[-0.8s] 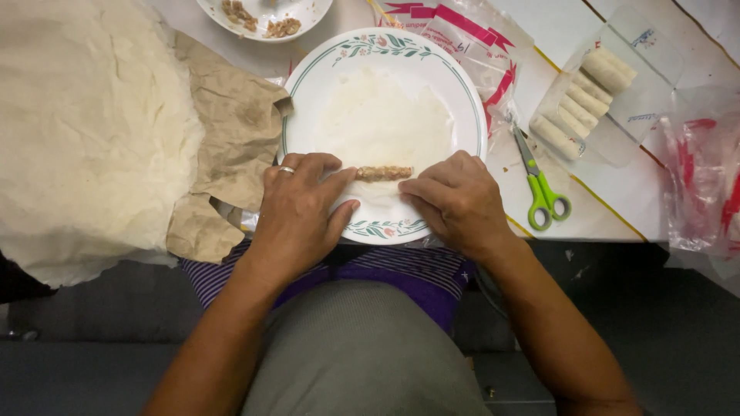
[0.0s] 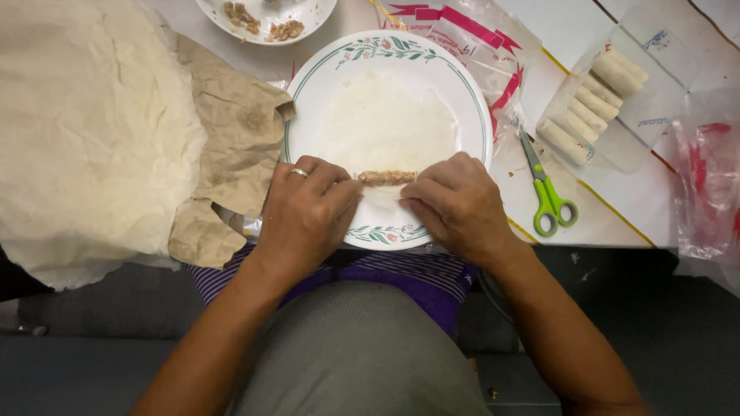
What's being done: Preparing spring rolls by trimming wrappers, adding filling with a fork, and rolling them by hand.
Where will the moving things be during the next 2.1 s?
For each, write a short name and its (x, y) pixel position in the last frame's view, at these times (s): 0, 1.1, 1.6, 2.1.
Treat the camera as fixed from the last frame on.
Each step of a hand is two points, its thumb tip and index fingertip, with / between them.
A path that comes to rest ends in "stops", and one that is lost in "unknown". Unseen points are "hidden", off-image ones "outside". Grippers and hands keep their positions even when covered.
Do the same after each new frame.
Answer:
left hand: (356, 188)/(358, 191) (355, 170)/(362, 168) (357, 168)/(358, 170) (356, 162)/(357, 165)
right hand: (406, 195)/(406, 192) (412, 165)/(404, 162) (414, 166)/(412, 159) (387, 179)/(383, 171)

